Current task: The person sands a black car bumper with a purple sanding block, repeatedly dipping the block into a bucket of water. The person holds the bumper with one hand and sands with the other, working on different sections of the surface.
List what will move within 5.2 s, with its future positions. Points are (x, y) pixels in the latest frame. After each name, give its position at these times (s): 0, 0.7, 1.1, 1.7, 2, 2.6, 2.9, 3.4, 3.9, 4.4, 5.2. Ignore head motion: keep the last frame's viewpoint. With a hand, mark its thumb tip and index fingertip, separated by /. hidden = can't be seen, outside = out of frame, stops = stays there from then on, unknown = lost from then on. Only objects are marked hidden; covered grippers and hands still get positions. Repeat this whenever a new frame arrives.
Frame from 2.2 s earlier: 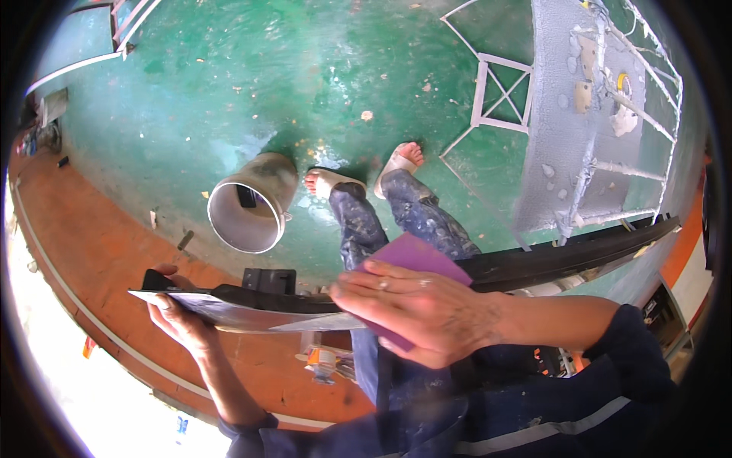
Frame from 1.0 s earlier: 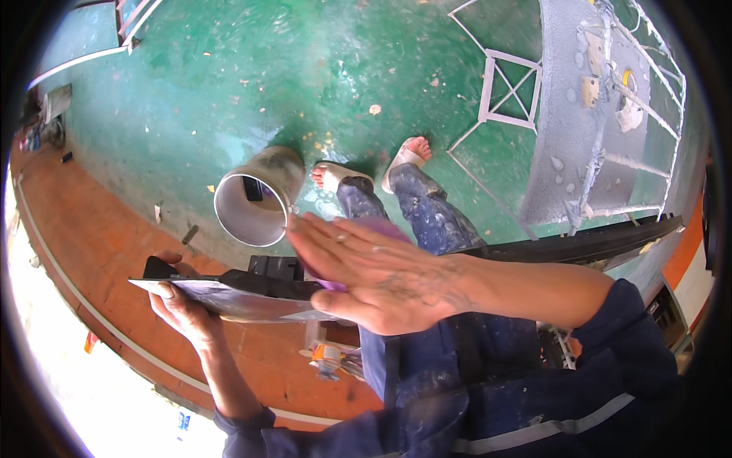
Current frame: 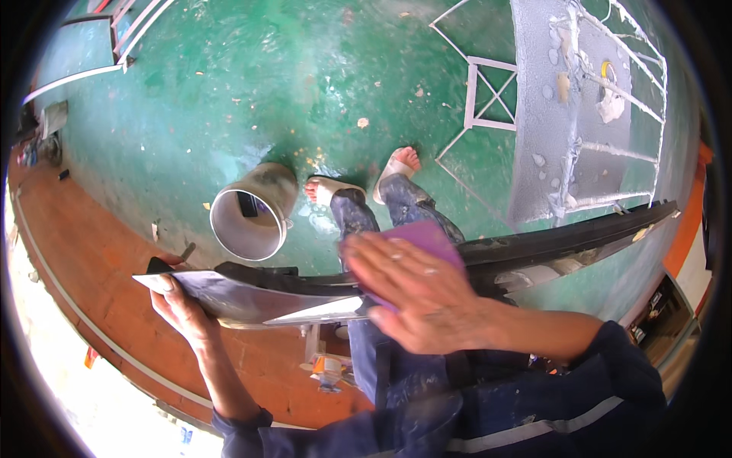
purple sanding sheet: (412, 258) (429, 258) (455, 257) (546, 254) (561, 238) (586, 240) (316, 331) (291, 198) (235, 289) (278, 248) (219, 276)
dark purple cloth: hidden hidden hidden hidden hidden hidden hidden (290, 175) (288, 220) (263, 257) (234, 244)
left hand: (158, 283)/(172, 263) (161, 277)/(177, 262) (164, 265)/(175, 254) (149, 221)/(163, 209) (133, 210)/(145, 200) (134, 232)/(153, 222) (156, 292)/(182, 234) (252, 317)/(258, 309) (239, 248)/(257, 246) (224, 271)/(234, 263) (205, 259)/(219, 248)
right hand: (378, 311)/(360, 251) (420, 313)/(384, 273) (428, 302)/(405, 265) (499, 259)/(540, 230) (540, 216)/(573, 208) (574, 234)/(594, 220) (316, 352)/(305, 332) (287, 187)/(293, 184) (231, 275)/(241, 281) (279, 234)/(273, 227) (220, 267)/(218, 255)

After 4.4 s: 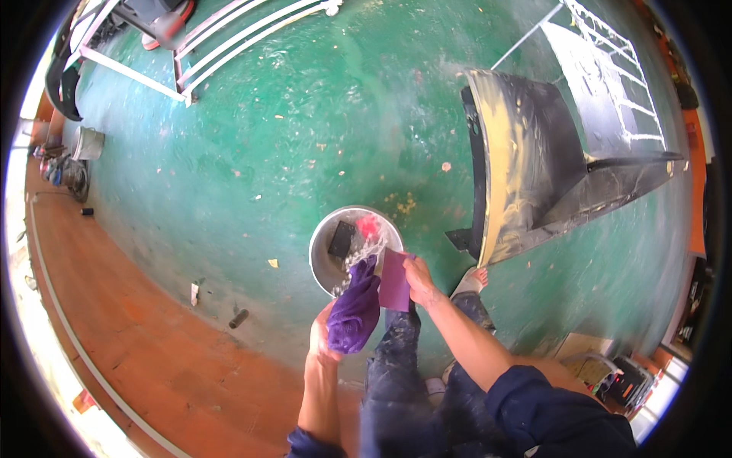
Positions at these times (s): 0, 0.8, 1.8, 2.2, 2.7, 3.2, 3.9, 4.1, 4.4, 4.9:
purple sanding sheet: (395, 281) (342, 299) (654, 174) (657, 180) (666, 180) (662, 175) (671, 172) (661, 175) (666, 176) (661, 182)
dark purple cloth: (353, 311) (319, 295) (569, 164) (589, 159) (579, 191) (576, 195) (583, 206) (585, 209) (586, 214) (591, 222)
left hand: (336, 302)/(351, 292) (318, 279)/(333, 272) (679, 166)/(672, 166) (670, 170)/(668, 161) (651, 191)/(657, 176) (648, 190)/(654, 175) (651, 193)/(657, 179) (652, 192)/(657, 178) (651, 197)/(656, 181) (651, 200)/(657, 184)
right hand: (397, 262)/(388, 257) (346, 285)/(342, 271) (647, 155)/(655, 150) (650, 166)/(657, 157) (660, 162)/(667, 163) (654, 158)/(661, 157) (663, 161)/(670, 160) (651, 164)/(659, 156) (660, 164)/(668, 162) (653, 179)/(659, 165)

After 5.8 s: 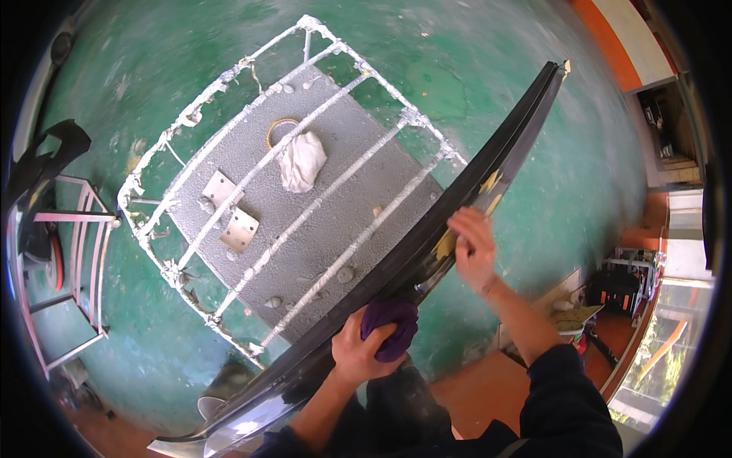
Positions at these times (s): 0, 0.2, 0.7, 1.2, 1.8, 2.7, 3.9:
purple sanding sheet: (471, 227) (481, 222) (460, 250) (490, 211) (478, 228) (488, 213) (441, 262)
left hand: (398, 347)/(395, 327) (397, 348)/(394, 327) (394, 347)/(392, 327) (395, 347)/(393, 329) (399, 345)/(396, 328) (400, 344)/(396, 328) (382, 349)/(381, 333)
right hand: (459, 245)/(447, 230) (467, 242)/(454, 229) (442, 271)/(432, 256) (472, 233)/(464, 215) (468, 244)/(457, 229) (467, 236)/(460, 221) (418, 282)/(430, 245)

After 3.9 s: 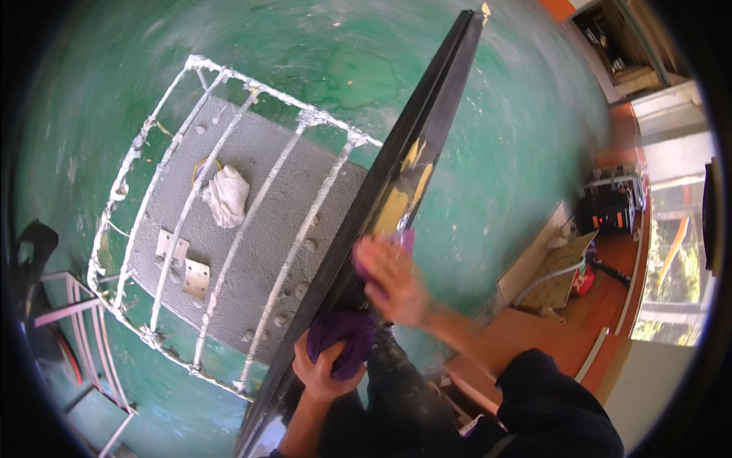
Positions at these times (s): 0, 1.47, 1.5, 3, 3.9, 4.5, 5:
purple sanding sheet: (385, 254) (387, 243) (394, 225) (392, 195) (410, 203) (400, 226) (397, 223)
dark purple cloth: (342, 342) (355, 316) (363, 310) (300, 266) (313, 261) (311, 265) (309, 265)
left hand: (355, 356)/(344, 342) (360, 329)/(366, 308) (367, 324)/(378, 300) (329, 314)/(295, 283) (343, 303)/(312, 272) (340, 306)/(309, 277) (338, 306)/(308, 276)
right hand: (370, 281)/(367, 241) (356, 256)/(373, 213) (362, 242)/(380, 199) (361, 201)/(382, 163) (381, 214)/(407, 181) (373, 236)/(393, 200) (367, 232)/(386, 202)

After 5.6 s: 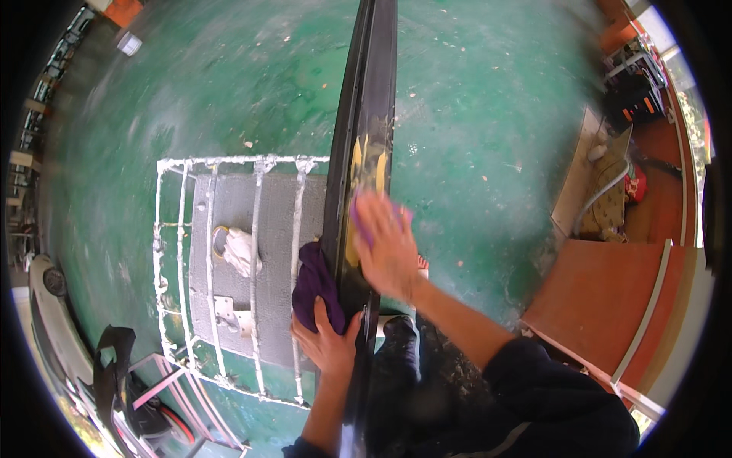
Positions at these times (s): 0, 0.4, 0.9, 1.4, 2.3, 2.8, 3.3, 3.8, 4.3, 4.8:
purple sanding sheet: (381, 219) (376, 192) (389, 238) (380, 190) (378, 281) (377, 283) (374, 250) (360, 243) (355, 264) (365, 291)
left hand: (358, 313)/(316, 298) (360, 310)/(319, 296) (362, 312)/(321, 299) (363, 310)/(324, 295) (349, 312)/(318, 296) (342, 318)/(315, 297) (340, 317)/(317, 294) (333, 319)/(312, 296) (332, 322)/(310, 299) (329, 325)/(311, 300)
right hand: (357, 240)/(363, 202) (352, 230)/(351, 192) (373, 264)/(347, 240) (376, 228)/(354, 209) (366, 313)/(345, 278) (364, 305)/(351, 270) (350, 283)/(343, 237) (320, 271)/(333, 221) (329, 299)/(324, 256) (348, 309)/(352, 269)

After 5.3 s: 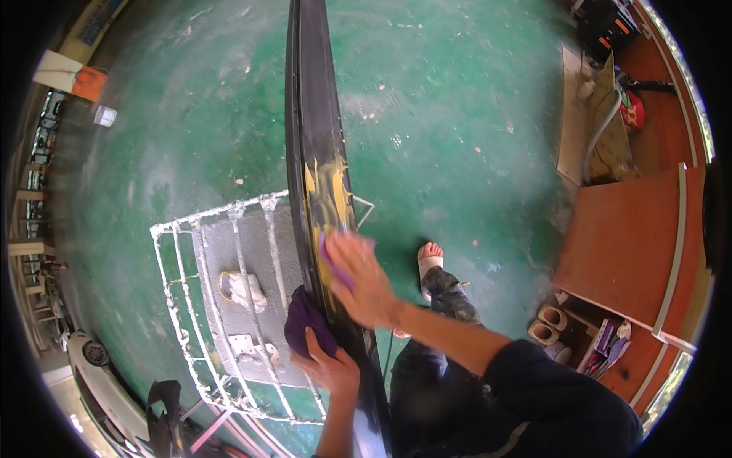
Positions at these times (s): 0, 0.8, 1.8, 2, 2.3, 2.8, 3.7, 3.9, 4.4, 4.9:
purple sanding sheet: (345, 258) (324, 145) (357, 246) (339, 172) (340, 196) (335, 149) (341, 123) (365, 249) (352, 184) (356, 228)
left hand: (329, 351)/(305, 330) (343, 357)/(314, 343) (347, 353)/(320, 339) (346, 353)/(319, 339) (344, 355)/(317, 340) (347, 352)/(321, 336) (344, 353)/(317, 336) (345, 355)/(319, 340) (341, 355)/(316, 337) (339, 355)/(314, 339)
right hand: (332, 283)/(330, 241) (292, 175)/(300, 132) (340, 282)/(329, 236) (317, 219)/(314, 172) (318, 225)/(318, 179) (314, 185)/(320, 140) (322, 148)/(326, 109) (348, 280)/(348, 234) (335, 209)/(344, 166) (338, 256)/(345, 211)

